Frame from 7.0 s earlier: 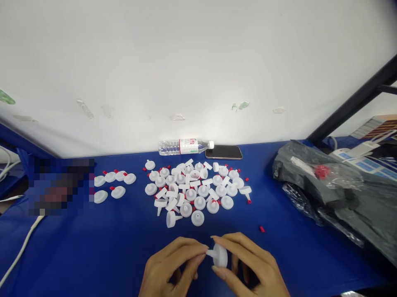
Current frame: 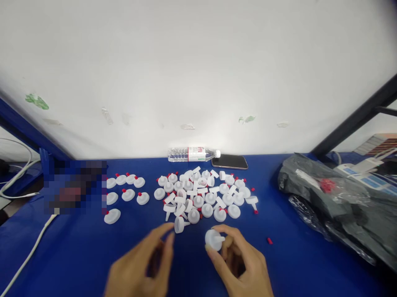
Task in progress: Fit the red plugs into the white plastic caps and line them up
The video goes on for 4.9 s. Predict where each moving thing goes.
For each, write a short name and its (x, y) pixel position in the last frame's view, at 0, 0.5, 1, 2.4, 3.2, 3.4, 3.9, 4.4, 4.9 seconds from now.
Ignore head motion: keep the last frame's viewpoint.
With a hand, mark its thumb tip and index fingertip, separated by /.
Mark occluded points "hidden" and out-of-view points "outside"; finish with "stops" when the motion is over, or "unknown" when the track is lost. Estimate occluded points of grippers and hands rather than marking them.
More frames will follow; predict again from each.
white plastic nozzle cap: (214, 240) (227, 240) (223, 239) (210, 248) (208, 261) (208, 264) (122, 219) stops
small red plug: hidden hidden (200, 209) (191, 243) (200, 255) (199, 259) (119, 216) (120, 217) (116, 216)
left hand: (167, 236)/(169, 223) (198, 229)/(200, 215) (198, 227)/(200, 216) (189, 248)/(195, 236) (199, 257)/(200, 250) (202, 263)/(203, 259) (115, 215)/(118, 216) (121, 215)/(122, 217) (121, 215)/(124, 214)
right hand: (208, 246)/(213, 235) (222, 244)/(227, 233) (219, 244)/(223, 232) (205, 257)/(205, 233) (198, 280)/(201, 255) (196, 285)/(199, 260) (208, 258)/(202, 240) (225, 240)/(220, 228) (271, 240)/(261, 224)

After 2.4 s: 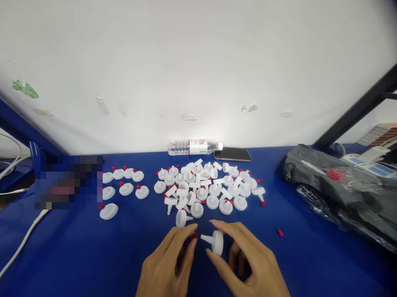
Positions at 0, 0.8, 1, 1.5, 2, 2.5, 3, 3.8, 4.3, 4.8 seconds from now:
white plastic nozzle cap: (216, 242) (215, 255) (214, 258) (118, 214) stops
white plastic nozzle cap: (182, 218) (182, 218) (182, 218) (182, 218) (182, 218) (182, 218) (182, 218) (183, 234) (194, 241) (199, 246)
small red plug: (195, 236) (207, 250) (205, 254) (114, 211) (116, 213) (110, 212) stops
left hand: (192, 242)/(200, 229) (205, 251)/(206, 243) (209, 257)/(210, 252) (110, 209)/(113, 212) (117, 209)/(118, 213) (117, 209)/(121, 209) (114, 214)/(119, 202) (174, 240)/(181, 231) (189, 252)/(193, 244) (193, 256)/(197, 251)
right hand: (211, 251)/(210, 226) (206, 275)/(207, 248) (203, 281)/(205, 254) (215, 252)/(207, 233) (234, 231)/(226, 219) (280, 232)/(268, 217) (254, 226)/(263, 241) (213, 231)/(213, 244) (214, 233)/(204, 231) (209, 240)/(200, 245)

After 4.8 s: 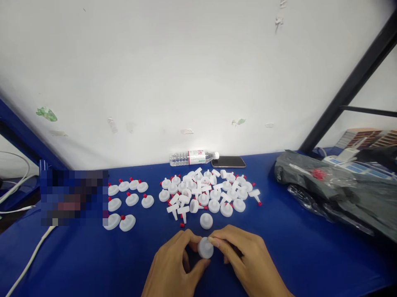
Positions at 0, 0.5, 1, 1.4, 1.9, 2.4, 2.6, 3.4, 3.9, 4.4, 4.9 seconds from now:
white plastic nozzle cap: (205, 247) (211, 251) (211, 254) (213, 256) (183, 253) (156, 251) (135, 242) (133, 237) stops
white plastic nozzle cap: (207, 220) (207, 220) (207, 220) (207, 220) (207, 220) (207, 220) (207, 220) (204, 242) (204, 249) (208, 251) (178, 238)
small red plug: (182, 225) (182, 225) (182, 225) (182, 225) (182, 225) (182, 225) (182, 225) (183, 224) (192, 238) hidden hidden
left hand: (201, 257)/(204, 253) (205, 261)/(209, 257) (206, 258)/(208, 258) (200, 253)/(217, 236) (207, 252)/(214, 254) (152, 242)/(147, 254) (129, 232)/(126, 245) (172, 234)/(182, 223) (187, 240)/(196, 232) (204, 248)/(214, 251) (173, 235)/(178, 240)
right hand: (214, 238)/(207, 245) (213, 240)/(205, 246) (208, 243)/(207, 256) (207, 243)/(206, 257) (212, 258)/(200, 231) (206, 282)/(196, 230) (207, 257)/(201, 224) (206, 252)/(199, 237) (205, 261)/(200, 247) (206, 261)/(201, 248) (227, 237)/(213, 219)

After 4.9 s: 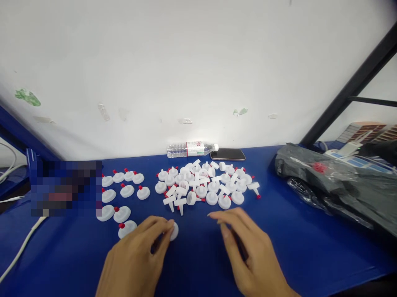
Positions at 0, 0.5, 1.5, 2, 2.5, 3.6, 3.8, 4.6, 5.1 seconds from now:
white plastic nozzle cap: (173, 230) (144, 224) (140, 221) stops
white plastic nozzle cap: (225, 201) (225, 201) (199, 246) (200, 237) (208, 242) (196, 244) (158, 238) (129, 232) (129, 232)
white plastic nozzle cap: (212, 198) (212, 198) (212, 198) (212, 198) (212, 198) (212, 198) (212, 198) (201, 216) (200, 238)
left hand: (169, 227)/(174, 232) (137, 215)/(139, 221) (194, 252)/(203, 239) (198, 240)/(206, 228) (204, 250)/(206, 215) (184, 241)/(199, 242) (149, 234)/(158, 236) (144, 225)/(144, 214) (180, 230)/(189, 227)
right hand: (225, 230)/(210, 212) (229, 220)/(215, 201) (225, 214)/(218, 206) (222, 218)/(215, 221) (210, 235)/(204, 239) (205, 252)/(202, 230) (209, 237)/(204, 229) (211, 223)/(207, 206) (202, 245)/(195, 233)

